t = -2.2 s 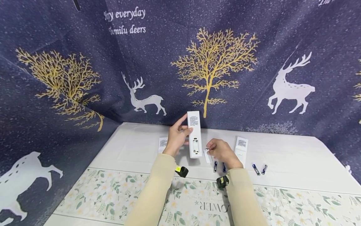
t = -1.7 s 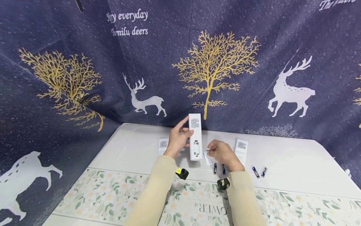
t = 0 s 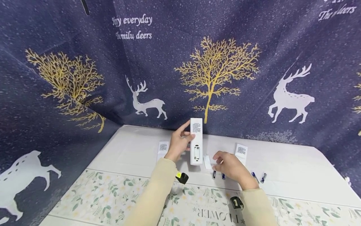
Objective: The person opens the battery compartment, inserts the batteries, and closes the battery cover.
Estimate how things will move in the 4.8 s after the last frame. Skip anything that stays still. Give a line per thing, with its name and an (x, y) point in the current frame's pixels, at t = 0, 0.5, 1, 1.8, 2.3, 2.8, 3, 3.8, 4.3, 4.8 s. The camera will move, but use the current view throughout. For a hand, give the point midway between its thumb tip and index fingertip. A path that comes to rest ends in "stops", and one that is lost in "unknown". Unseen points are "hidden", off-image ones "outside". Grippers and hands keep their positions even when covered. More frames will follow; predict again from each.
blue battery: (214, 174) (214, 174) (215, 173) (214, 173) (214, 171) (213, 171) (214, 167) (210, 155) (206, 153) (202, 152)
right hand: (213, 165) (213, 168) (213, 174) (212, 175) (211, 174) (211, 172) (212, 167) (209, 153) (205, 150) (202, 149)

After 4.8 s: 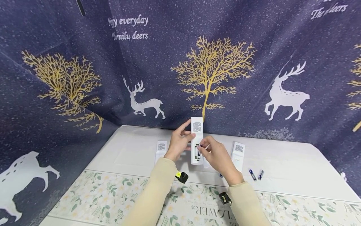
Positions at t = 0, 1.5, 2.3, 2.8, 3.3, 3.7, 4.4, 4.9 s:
right hand: (199, 148) (202, 136) (202, 136) (203, 138) (204, 138) (207, 136) (214, 138) (215, 139)

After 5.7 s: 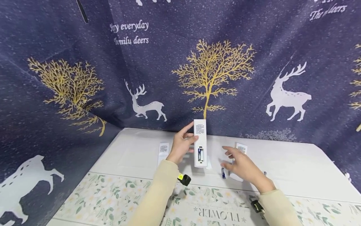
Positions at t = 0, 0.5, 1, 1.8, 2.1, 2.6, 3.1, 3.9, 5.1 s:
blue battery: (223, 173) (223, 173) (224, 171) (222, 166) (221, 158) (218, 154) (214, 152) (204, 155) (204, 155)
right hand: (222, 156) (221, 168) (222, 174) (221, 167) (220, 159) (216, 153) (213, 150) (206, 158) (203, 162)

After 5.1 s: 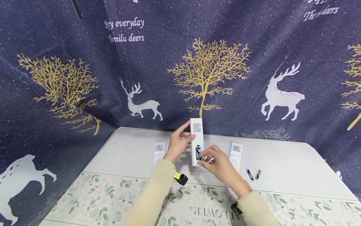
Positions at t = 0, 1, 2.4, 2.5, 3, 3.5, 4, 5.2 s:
white battery cover: (204, 163) (204, 163) (204, 163) (204, 163) (204, 163) (204, 163) (203, 161) (205, 149)
right hand: (199, 161) (203, 149) (203, 146) (201, 145) (205, 147) (201, 158) (201, 161) (206, 146)

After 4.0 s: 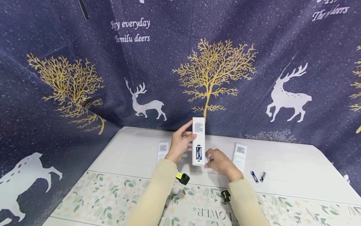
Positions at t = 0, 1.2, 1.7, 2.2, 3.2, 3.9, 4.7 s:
white battery cover: (208, 161) (210, 150) (205, 151) (201, 153) (201, 153) (201, 154) (201, 156)
right hand: (205, 162) (210, 146) (204, 148) (200, 150) (204, 139) stops

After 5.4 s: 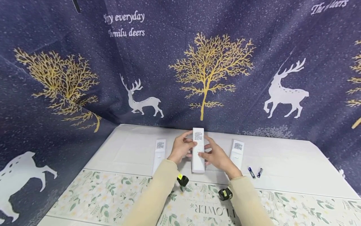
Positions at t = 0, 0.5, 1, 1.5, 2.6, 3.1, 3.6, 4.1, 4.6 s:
left hand: (194, 137) (194, 142) (194, 144) (194, 143) (194, 142) (200, 138) (216, 138) (231, 141) (233, 143)
right hand: (201, 145) (201, 150) (200, 151) (200, 151) (204, 150) (211, 147) (229, 145) (243, 145) (242, 151)

